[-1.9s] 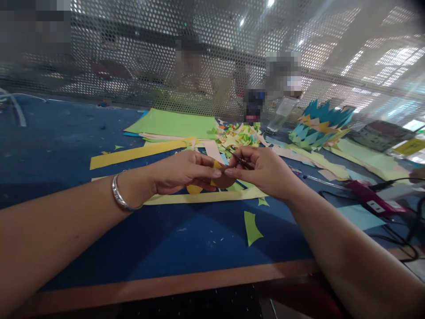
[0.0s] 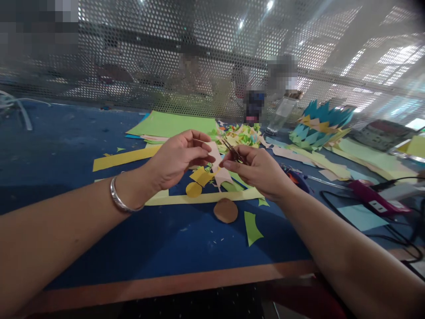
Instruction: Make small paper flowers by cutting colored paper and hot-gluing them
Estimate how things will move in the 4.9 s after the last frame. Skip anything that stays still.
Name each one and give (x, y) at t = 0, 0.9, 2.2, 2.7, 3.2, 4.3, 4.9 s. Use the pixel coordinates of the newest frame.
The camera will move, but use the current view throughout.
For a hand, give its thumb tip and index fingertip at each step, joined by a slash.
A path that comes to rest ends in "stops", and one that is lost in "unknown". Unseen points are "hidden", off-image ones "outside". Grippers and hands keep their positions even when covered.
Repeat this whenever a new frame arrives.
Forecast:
brown cardboard circle template: (226, 211) (226, 211) (226, 211) (224, 213) (226, 174) (223, 167) (216, 153)
small metal snips: (233, 152) (247, 148) (259, 143) (225, 198) (242, 162) (232, 153) (242, 144)
green paper piece: (240, 180) (240, 180) (233, 158) (190, 133) (198, 113) (225, 143) (216, 129)
left hand: (209, 153)/(209, 142) (197, 151)/(199, 150) (219, 164)/(222, 154) (189, 126)/(183, 136) (188, 120)/(180, 135) (219, 158)/(216, 164) (220, 153)/(221, 142)
right hand: (224, 163)/(226, 164) (244, 153)/(245, 152) (250, 146)/(249, 144) (220, 218)/(222, 205) (225, 171)/(229, 168) (224, 165)/(226, 162) (234, 147)/(239, 158)

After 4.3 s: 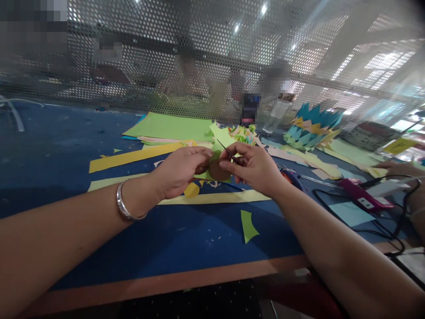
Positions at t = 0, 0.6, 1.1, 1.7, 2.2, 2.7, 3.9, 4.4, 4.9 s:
brown cardboard circle template: (220, 167) (213, 154) (212, 147) (217, 152) (217, 153) (217, 155) (210, 154) (219, 154) (215, 157)
small metal snips: (228, 153) (238, 145) (232, 149) (233, 148) (232, 147) (232, 150) (230, 152) (241, 145) (231, 150)
green paper piece: (221, 144) (212, 131) (208, 124) (212, 128) (213, 124) (221, 123) (217, 130) (238, 120) (238, 132)
left hand: (216, 158)/(213, 164) (217, 154)/(218, 144) (214, 147)/(210, 138) (217, 153)/(213, 142) (219, 154)/(206, 138) (217, 155)/(207, 132) (213, 154)/(202, 130) (222, 154)/(209, 142) (223, 158)/(218, 150)
right hand: (221, 165)/(223, 162) (230, 148)/(235, 158) (229, 146)/(237, 164) (230, 146)/(238, 164) (231, 147)/(244, 165) (228, 150)/(235, 167) (226, 153)/(233, 167) (225, 155)/(228, 158) (226, 148)/(239, 170)

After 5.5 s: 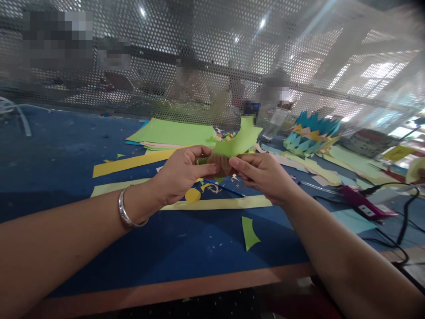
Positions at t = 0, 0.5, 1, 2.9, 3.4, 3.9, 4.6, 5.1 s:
brown cardboard circle template: (219, 166) (219, 166) (218, 163) hidden (214, 175) (222, 164) (216, 164) (217, 165)
small metal snips: (233, 159) (233, 159) (233, 158) (232, 164) (233, 160) (243, 154) (233, 157) (233, 159)
green paper piece: (238, 143) (237, 146) (238, 146) hidden (213, 165) (226, 147) (225, 150) (225, 154)
left hand: (225, 168)/(219, 159) (225, 169)/(216, 153) (225, 167)/(215, 144) unknown
right hand: (231, 160)/(240, 179) (231, 160)/(234, 179) (231, 158)/(234, 177) (228, 164)/(235, 182) (223, 169)/(231, 176) (228, 162)/(236, 167) (230, 158)/(236, 175) (229, 161)/(232, 177)

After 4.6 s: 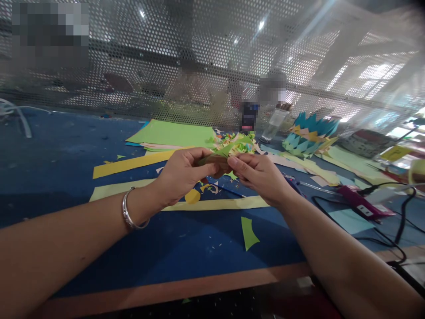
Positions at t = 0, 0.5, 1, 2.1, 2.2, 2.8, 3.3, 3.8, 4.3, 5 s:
green paper piece: (224, 152) (224, 155) (226, 159) (228, 163) (228, 164) (210, 166) (214, 149) (216, 153) stops
left hand: (225, 167)/(222, 166) (224, 170)/(221, 168) (221, 172)/(220, 170) (221, 178)/(222, 175) (221, 179)/(222, 177) (222, 179)/(218, 170) (225, 163)/(224, 161) (229, 168)/(225, 167) (224, 169)/(223, 170) (225, 171)/(222, 172)
right hand: (229, 159)/(236, 176) (228, 162)/(231, 178) (227, 163)/(234, 182) (224, 168)/(236, 184) (225, 168)/(236, 184) (223, 170)/(232, 175) (233, 157)/(237, 174) (229, 163)/(237, 178) stops

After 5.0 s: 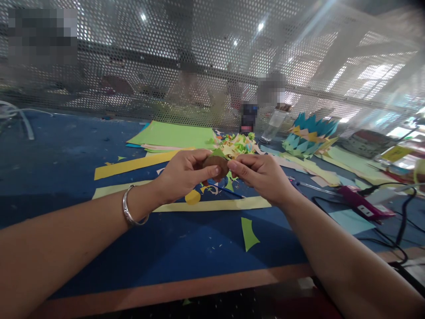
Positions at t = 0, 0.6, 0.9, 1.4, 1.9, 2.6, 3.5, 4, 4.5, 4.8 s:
brown cardboard circle template: (216, 167) (217, 170) (216, 172) (215, 171) (215, 171) (216, 172) (211, 175) (189, 191) hidden hidden
small metal snips: (230, 160) (231, 163) (231, 164) (231, 165) (231, 164) (231, 164) (231, 165) (237, 167) (238, 173) (239, 176)
green paper piece: (218, 155) (222, 159) (223, 161) (223, 162) (223, 162) (222, 165) (211, 168) (198, 181) (187, 192) (188, 191)
left hand: (225, 171)/(222, 172) (226, 175)/(220, 179) (224, 177)/(214, 184) (223, 178)/(219, 182) (225, 178)/(220, 178) (224, 180)/(220, 182) (218, 184)/(219, 180) (192, 199)/(198, 187) (184, 189)/(184, 180) (189, 189)/(188, 185)
right hand: (227, 166)/(237, 181) (226, 167)/(238, 182) (226, 168)/(235, 182) (226, 169)/(236, 184) (224, 168)/(236, 183) (225, 168)/(236, 183) (226, 167)/(237, 183) (225, 170)/(243, 180) (225, 177)/(241, 182) (229, 182)/(238, 182)

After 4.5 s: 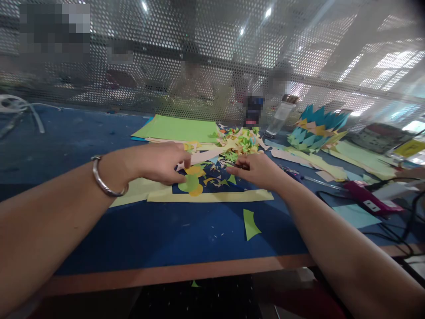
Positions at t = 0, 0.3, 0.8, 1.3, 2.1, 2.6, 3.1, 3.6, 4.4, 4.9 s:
green paper piece: (189, 183) (190, 182) (212, 162) (218, 164) (223, 162) (217, 165) (221, 167) (226, 169) (219, 166) (216, 160)
left hand: (186, 180)/(186, 171) (191, 181)/(190, 177) (218, 164)/(211, 160) (223, 161)/(223, 168) (225, 164)/(221, 166) (217, 174)/(214, 177) (220, 167)/(218, 165) (225, 169)/(220, 168) (223, 176)/(218, 172) (224, 161)/(213, 162)
right hand: (226, 169)/(243, 175) (230, 175)/(240, 175) (232, 170)/(235, 161) (228, 167)/(229, 169) (226, 167)/(230, 166) (224, 170)/(229, 174) (226, 171)/(231, 173) (231, 175)/(233, 175) (232, 168)/(235, 171) (228, 168)/(223, 166)

